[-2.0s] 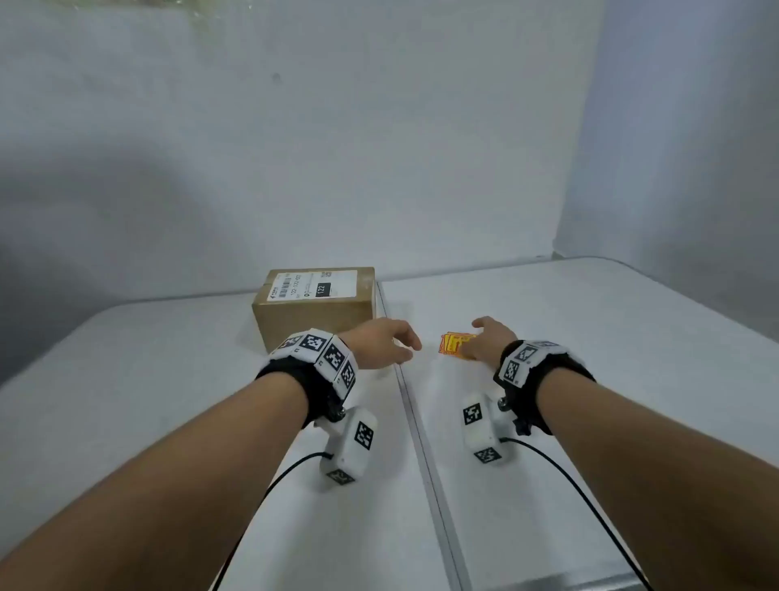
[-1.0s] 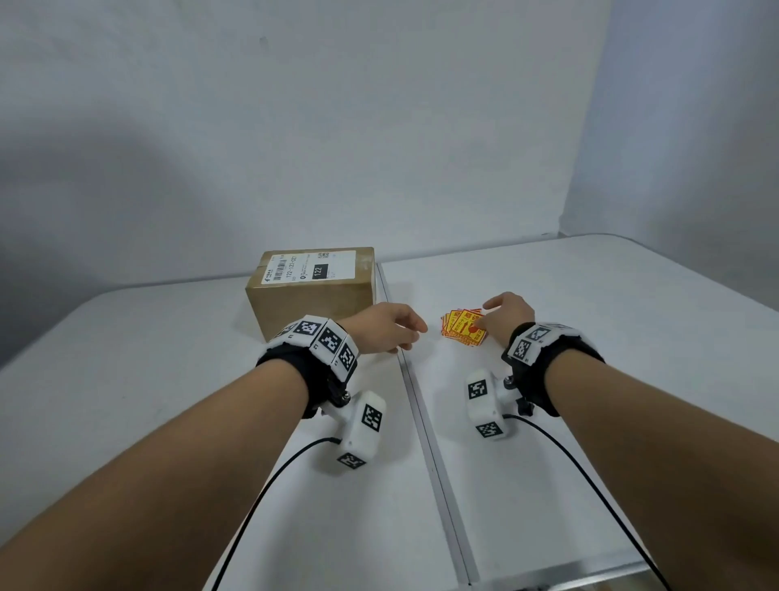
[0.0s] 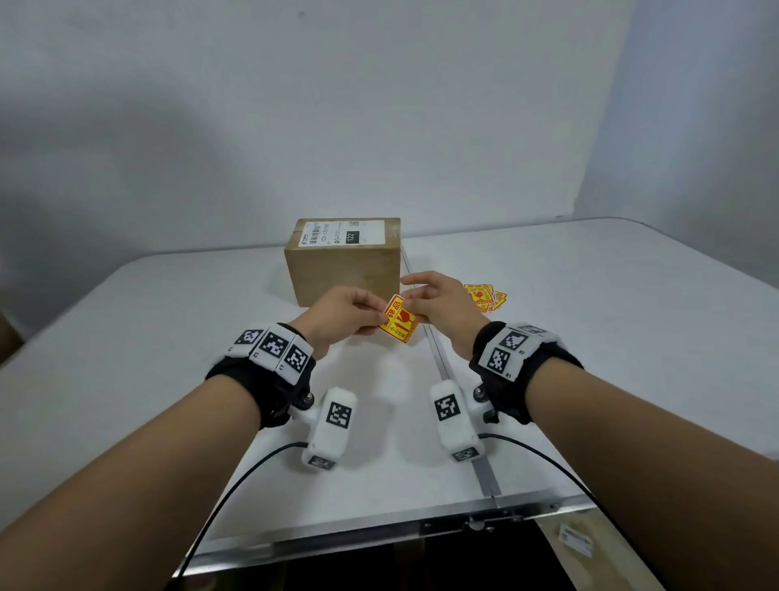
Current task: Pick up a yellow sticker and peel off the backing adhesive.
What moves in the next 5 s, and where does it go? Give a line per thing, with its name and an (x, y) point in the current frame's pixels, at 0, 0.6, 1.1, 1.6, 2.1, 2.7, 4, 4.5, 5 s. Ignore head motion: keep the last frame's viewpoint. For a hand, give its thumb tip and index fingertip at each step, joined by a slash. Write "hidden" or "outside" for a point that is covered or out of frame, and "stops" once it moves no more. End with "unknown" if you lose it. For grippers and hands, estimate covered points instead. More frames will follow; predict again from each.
yellow fragile sticker: (399, 318) (394, 327) (397, 332) (399, 335) (400, 334) (391, 291) (404, 312) (415, 312) (478, 296)
white sticker backing paper: hidden hidden hidden hidden hidden (387, 284) (393, 308) (394, 311) (413, 310)
left hand: (385, 317)/(390, 313) (379, 311)/(382, 314) (382, 316)/(384, 322) (387, 315)/(387, 324) (386, 318)/(388, 327) (391, 298)/(396, 303) (393, 313)/(397, 315) (374, 314)/(376, 318) (398, 290)/(392, 293)
right hand: (408, 305)/(404, 285) (394, 312)/(393, 286) (396, 316)/(391, 288) (397, 317)/(391, 289) (398, 316)/(390, 291) (400, 298)/(396, 294) (416, 306)/(409, 313) (436, 307)/(437, 303) (494, 297)/(490, 292)

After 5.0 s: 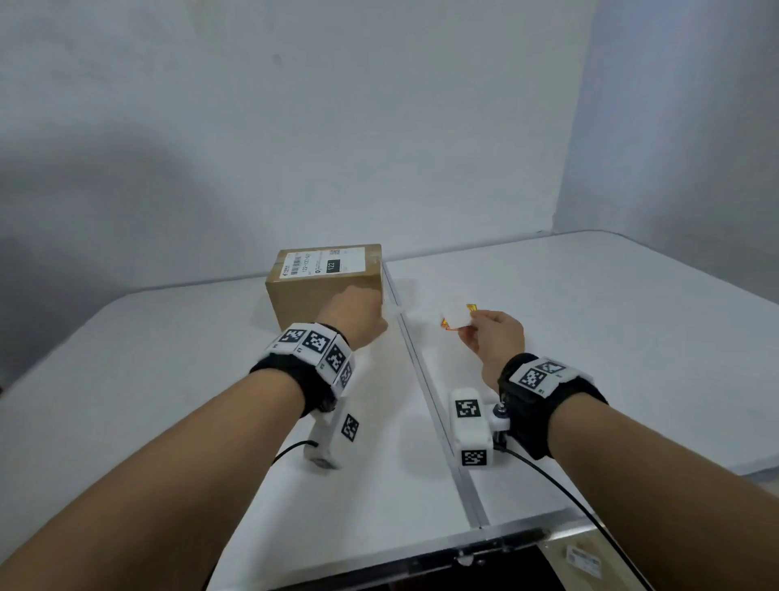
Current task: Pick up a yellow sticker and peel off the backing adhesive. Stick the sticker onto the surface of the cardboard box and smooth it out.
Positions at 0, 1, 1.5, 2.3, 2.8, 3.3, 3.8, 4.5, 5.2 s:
yellow fragile sticker: (459, 318) (439, 311) (398, 304) (343, 308) (328, 299) (338, 292) stops
white sticker backing paper: (393, 337) (430, 332) (430, 332) hidden hidden hidden hidden hidden hidden
left hand: (378, 317)/(372, 320) (422, 315)/(424, 305) (388, 306)/(387, 306) (321, 308)/(321, 303) (296, 291)/(311, 264) (309, 286)/(321, 260) (308, 290)/(322, 260) (324, 282)/(322, 260) (322, 280)/(323, 260)
right hand: (475, 318)/(470, 314) (456, 311)/(451, 305) (428, 279)/(422, 284) (363, 296)/(359, 293) (344, 283)/(341, 282) (352, 276)/(348, 276) (353, 279)/(345, 277) (353, 279)/(346, 277) (358, 277)/(352, 268)

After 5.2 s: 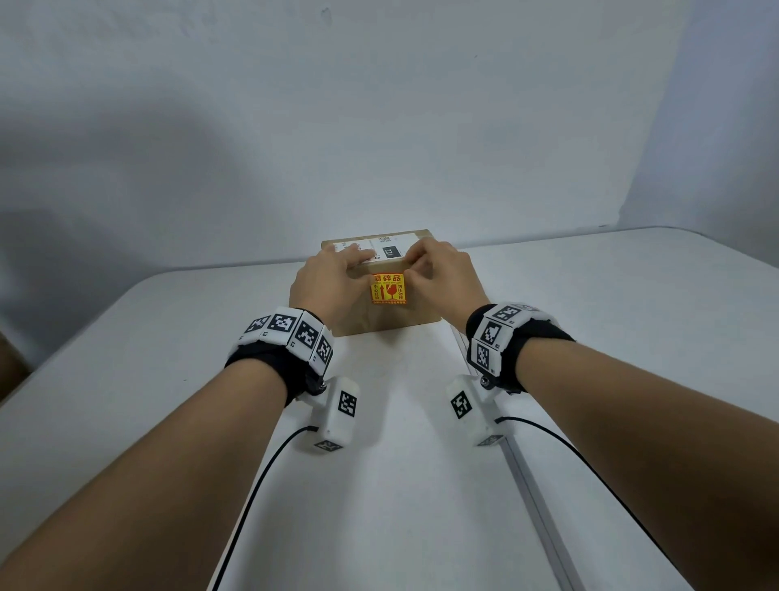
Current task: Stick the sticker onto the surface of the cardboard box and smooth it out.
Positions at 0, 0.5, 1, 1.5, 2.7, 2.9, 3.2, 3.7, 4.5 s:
left hand: (372, 274)/(372, 249) (371, 273)/(371, 251) (373, 273)/(372, 250) (395, 274)/(369, 261) (395, 275)/(368, 255) (396, 291)/(371, 250) (385, 304)/(372, 254) (371, 263)/(368, 255) (358, 274)/(365, 246)
right hand: (413, 272)/(407, 261) (386, 279)/(397, 242) (401, 267)/(396, 248) (403, 264)/(396, 250) (404, 295)/(399, 249) (409, 292)/(400, 249) (410, 291)/(400, 250) (409, 291)/(399, 249) (460, 272)/(449, 261)

